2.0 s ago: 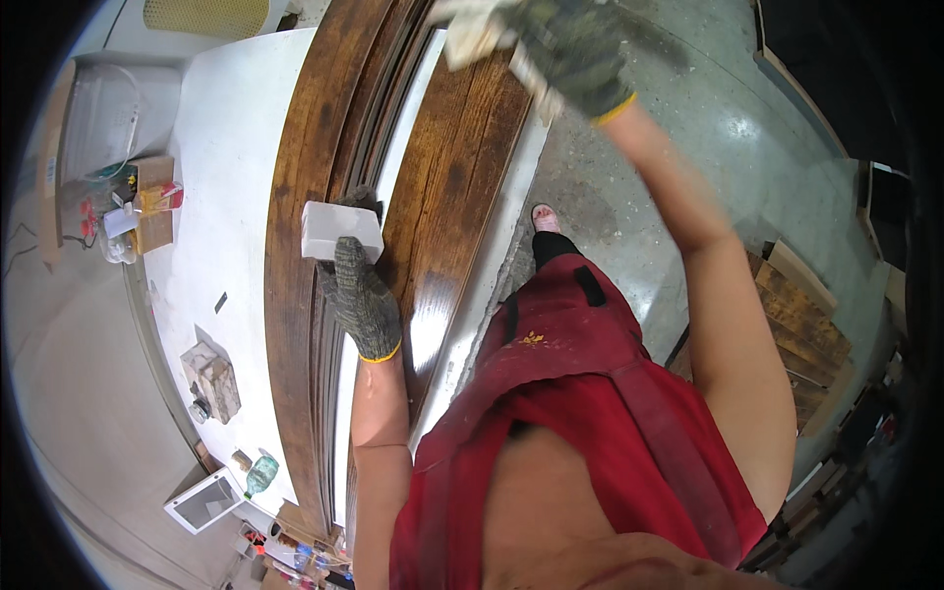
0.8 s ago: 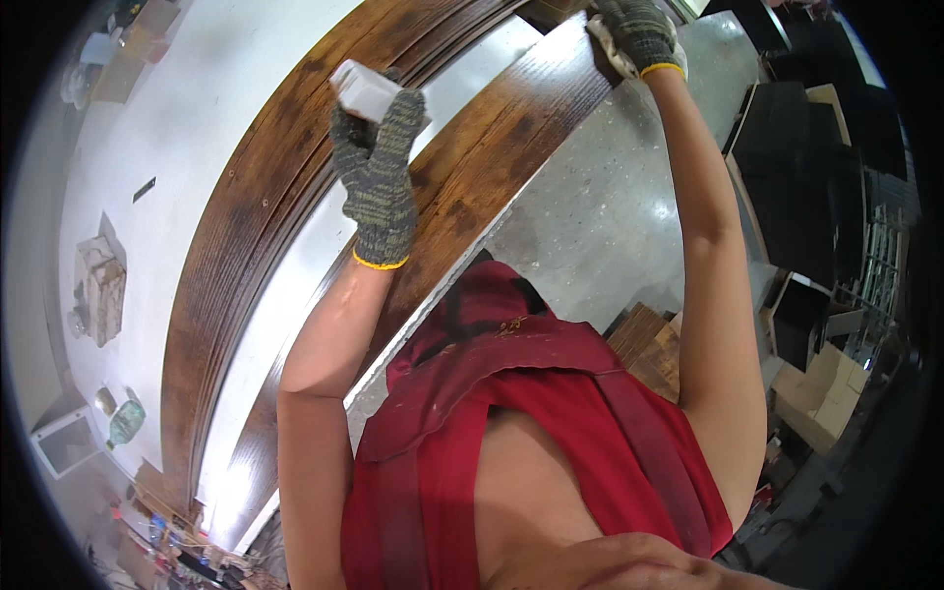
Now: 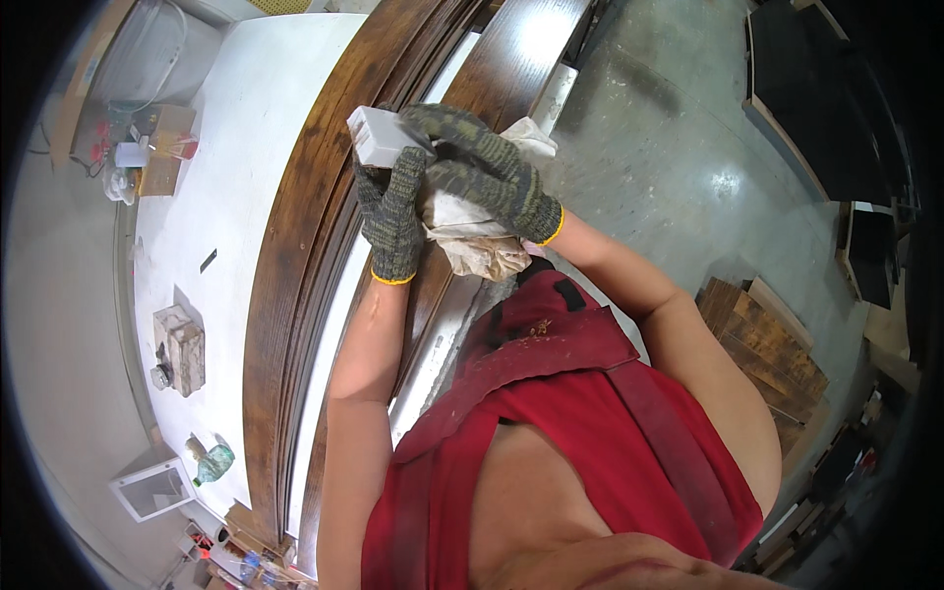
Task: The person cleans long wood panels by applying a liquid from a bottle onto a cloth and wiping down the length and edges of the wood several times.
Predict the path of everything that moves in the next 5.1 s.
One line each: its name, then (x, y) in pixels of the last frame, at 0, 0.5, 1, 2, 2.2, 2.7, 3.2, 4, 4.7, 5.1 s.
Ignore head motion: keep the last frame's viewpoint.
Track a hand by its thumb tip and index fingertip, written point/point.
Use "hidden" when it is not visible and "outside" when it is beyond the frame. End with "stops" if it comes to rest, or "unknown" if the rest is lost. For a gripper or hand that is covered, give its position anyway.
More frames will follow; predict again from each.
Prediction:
white and brown sanding block: (383, 136) (433, 93) (503, 34) (498, 31) (491, 33) (495, 33) (490, 36) (491, 37) (484, 74) (479, 104)
stained white cloth: (484, 214) (493, 203) (502, 236) (503, 237) (501, 237) (503, 236) (501, 236) (501, 237) (500, 237) (490, 250)
left hand: (404, 153)/(385, 126) (496, 181)/(450, 115) (495, 233)/(511, 203) (495, 225)/(511, 200) (493, 224)/(509, 199) (495, 225)/(512, 201) (494, 225)/(510, 201) (498, 224)/(512, 200) (497, 223)/(511, 198) (503, 177)/(463, 116)
right hand: (429, 175)/(417, 120) (459, 124)/(450, 72) (521, 49)/(486, 16) (521, 36)/(483, 14) (513, 33)/(480, 10) (516, 31)/(481, 4) (510, 34)/(480, 5) (514, 36)/(485, 6) (523, 26)/outside (503, 130)/(490, 97)

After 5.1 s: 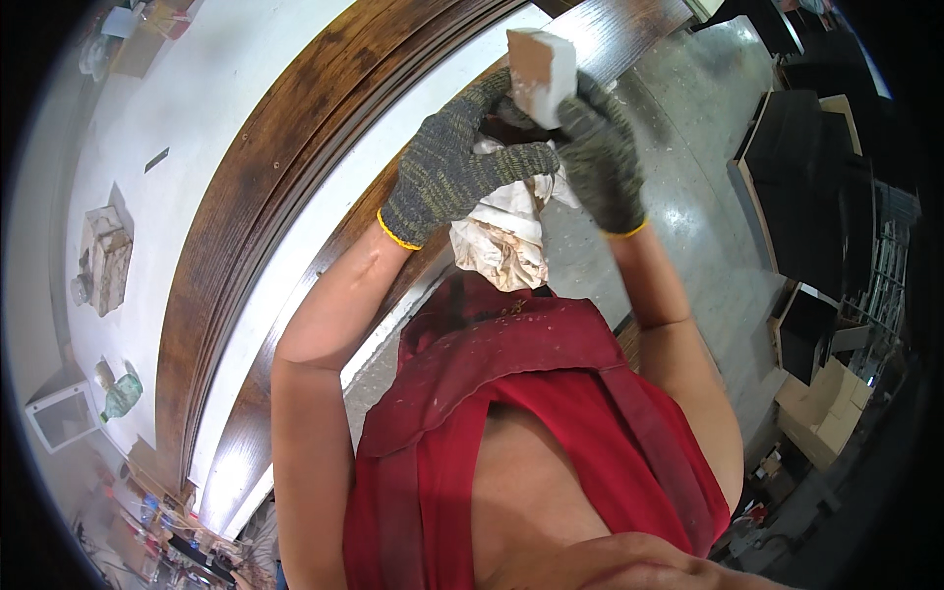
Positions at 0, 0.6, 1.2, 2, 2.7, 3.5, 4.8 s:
white and brown sanding block: (541, 75) (402, 69) (379, 90) (323, 70) (206, 336) (308, 373) (423, 291)
stained white cloth: (503, 229) (461, 182) outside (500, 81) (315, 308) (352, 406) (452, 346)
long brown wood panel: (383, 214) (383, 214) (383, 214) (383, 214) (383, 214) (383, 214) (295, 304)
left hand: (548, 159)/(522, 80) (422, 84)/(417, 66) (386, 138)/(394, 87) (361, 79)/(334, 54) (237, 356)/(204, 329) (336, 415)/(296, 355) (274, 435)/(212, 387)
right hand: (558, 111)/(552, 73) (433, 209)/(458, 116) outside (496, 69)/(489, 20) (335, 356)/(285, 344) (325, 398)/(304, 336) (444, 321)/(423, 280)

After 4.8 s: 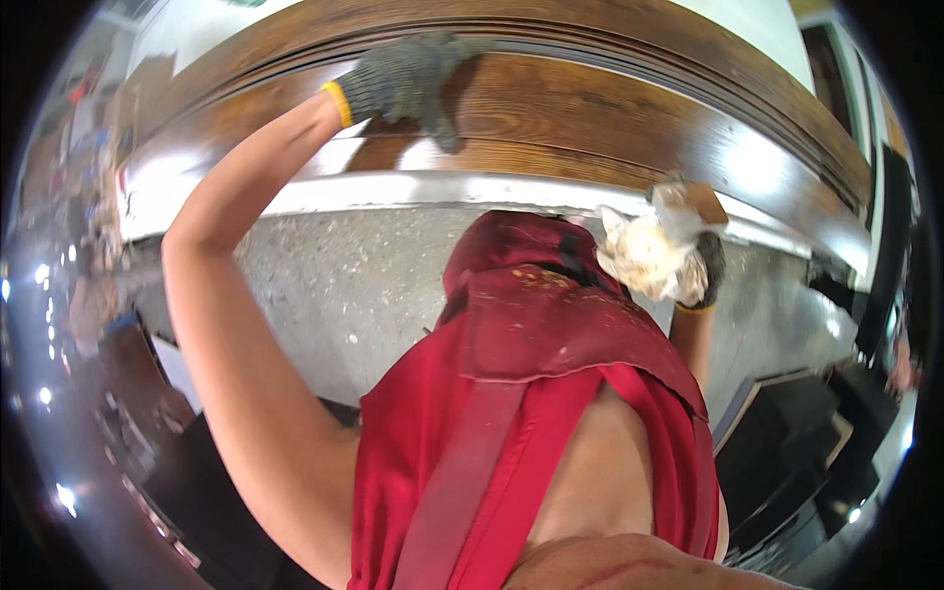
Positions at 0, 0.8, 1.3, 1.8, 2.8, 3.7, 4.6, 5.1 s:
white and brown sanding block: (687, 209) (675, 226) (699, 211) (685, 228) (851, 232) (819, 187) (759, 137) (766, 131)
stained white cloth: (649, 257) (635, 267) (658, 252) (664, 274) (836, 230) (791, 197) (606, 130) (182, 169)
long brown wood panel: (546, 106) (653, 146) (664, 139) (620, 138) (176, 186) stops
left hand: (454, 133)/(486, 39) (412, 128)/(415, 87) (391, 126)/(420, 94) (416, 167)/(464, 82) (394, 171)/(418, 80) (416, 171)/(445, 85) (582, 158)/(597, 138) (193, 183)/(187, 174)
right hand: (676, 237)/(691, 205) (657, 218)/(662, 211) (695, 225)/(699, 192) (693, 252)/(693, 210) (856, 233)/(857, 236) (814, 188)/(811, 169) (761, 145)/(760, 136) (772, 140)/(768, 135)

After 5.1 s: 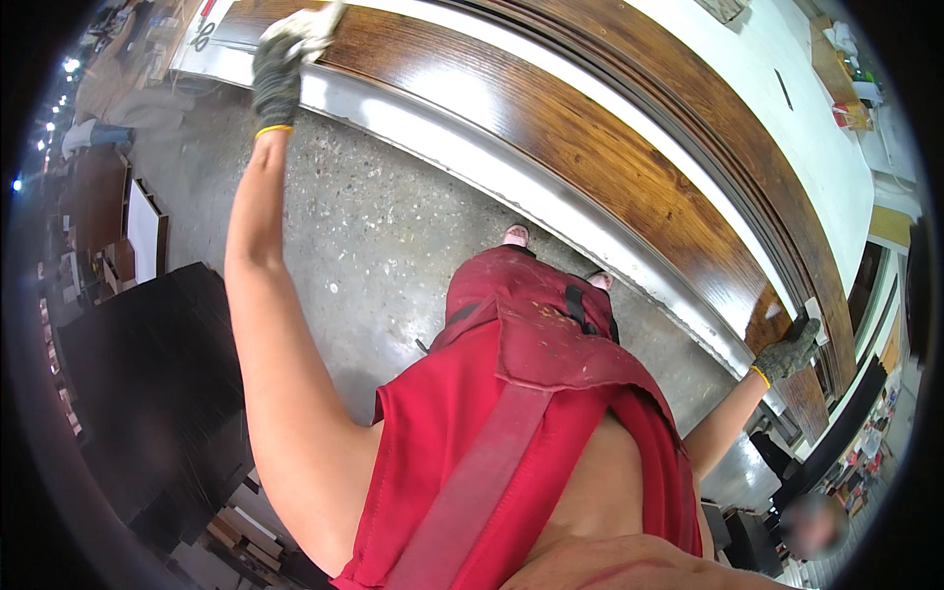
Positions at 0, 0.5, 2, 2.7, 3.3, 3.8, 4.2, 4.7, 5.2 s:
white and brown sanding block: (813, 317) (780, 241) (742, 103) (220, 5) outside (216, 24) (232, 12) outside outside
stained white cloth: (305, 29) (658, 157) (205, 43) (335, 5) (326, 8) (317, 13) (329, 9) (344, 35) (297, 46)
left hand: (306, 53)/(306, 38) (632, 180)/(645, 160) (202, 37)/(202, 30) (332, 20)/outside (323, 14)/outside (314, 13)/outside (323, 16)/outside (334, 43)/(351, 20) (293, 51)/(305, 25)
right hand: (814, 327)/(811, 319) (763, 254)/(771, 243) (726, 112)/(745, 106) (216, 12)/outside outside (211, 34)/(233, 12) (222, 5)/outside (201, 22)/(222, 10) outside

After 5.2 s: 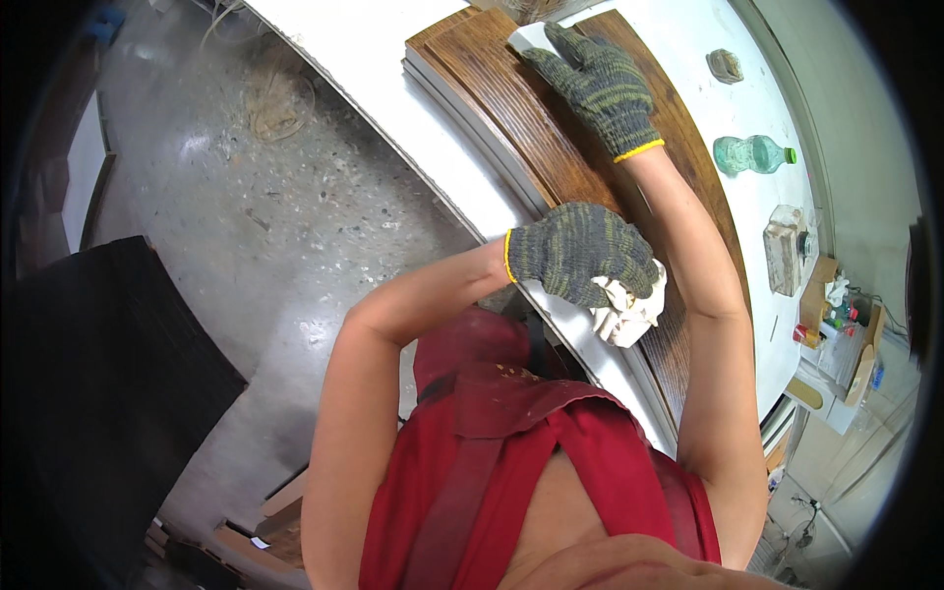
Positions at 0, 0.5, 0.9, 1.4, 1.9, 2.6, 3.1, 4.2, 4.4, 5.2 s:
white and brown sanding block: (537, 41) (588, 105) (530, 40) (667, 251) (698, 350) (704, 398) (720, 453) (721, 483) (718, 468) (722, 485)
stained white cloth: (630, 304) (619, 309) (606, 311) (610, 330) (609, 339) (655, 406) (673, 421) (675, 426) (692, 454) (706, 496)
left hand: (616, 297)/(649, 284) (608, 300)/(634, 293) (597, 291)/(617, 283) (593, 313)/(625, 309) (589, 339)/(620, 330) (645, 408)/(663, 396) (669, 424)/(683, 412) (682, 428)/(692, 407) (694, 456)/(707, 443) (705, 492)/(713, 492)
right hand: (527, 57)/(547, 29) (572, 136)/(584, 94) (527, 56)/(545, 43) (646, 273)/(673, 245) (682, 353)/(707, 342) (694, 404)/(708, 394) (715, 447)/(721, 450) (720, 479)/(719, 484) (715, 470)/(722, 471) (720, 486)/(723, 488)

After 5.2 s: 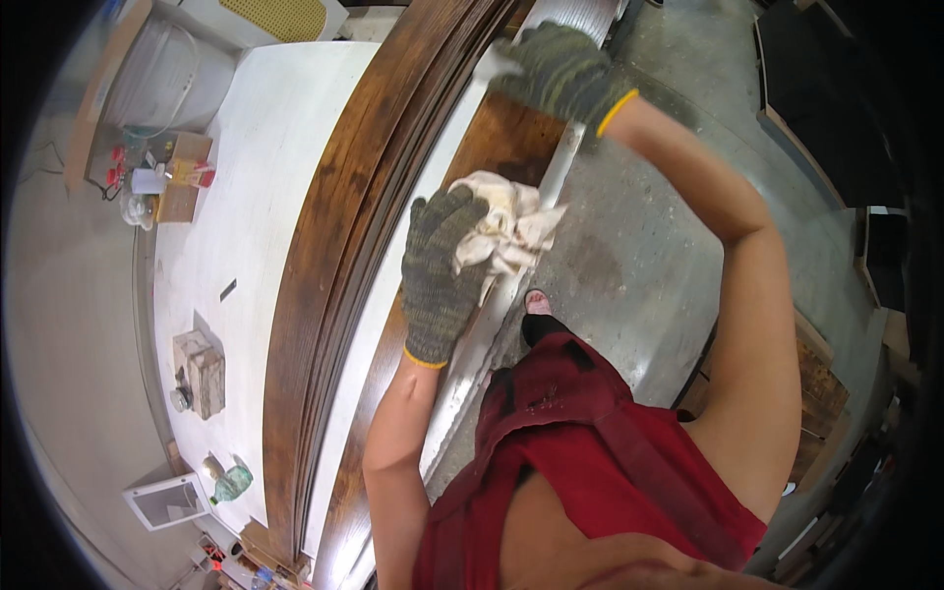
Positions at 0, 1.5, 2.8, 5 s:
white and brown sanding block: (496, 66) outside outside (592, 101)
stained white cloth: (503, 223) (503, 232) (500, 234) (381, 231)
left hand: (487, 247)/(480, 204) (498, 265)/(485, 221) (484, 258)/(475, 220) (363, 266)/(338, 233)
right hand: (494, 81)/(504, 42) outside outside (590, 145)/(592, 109)

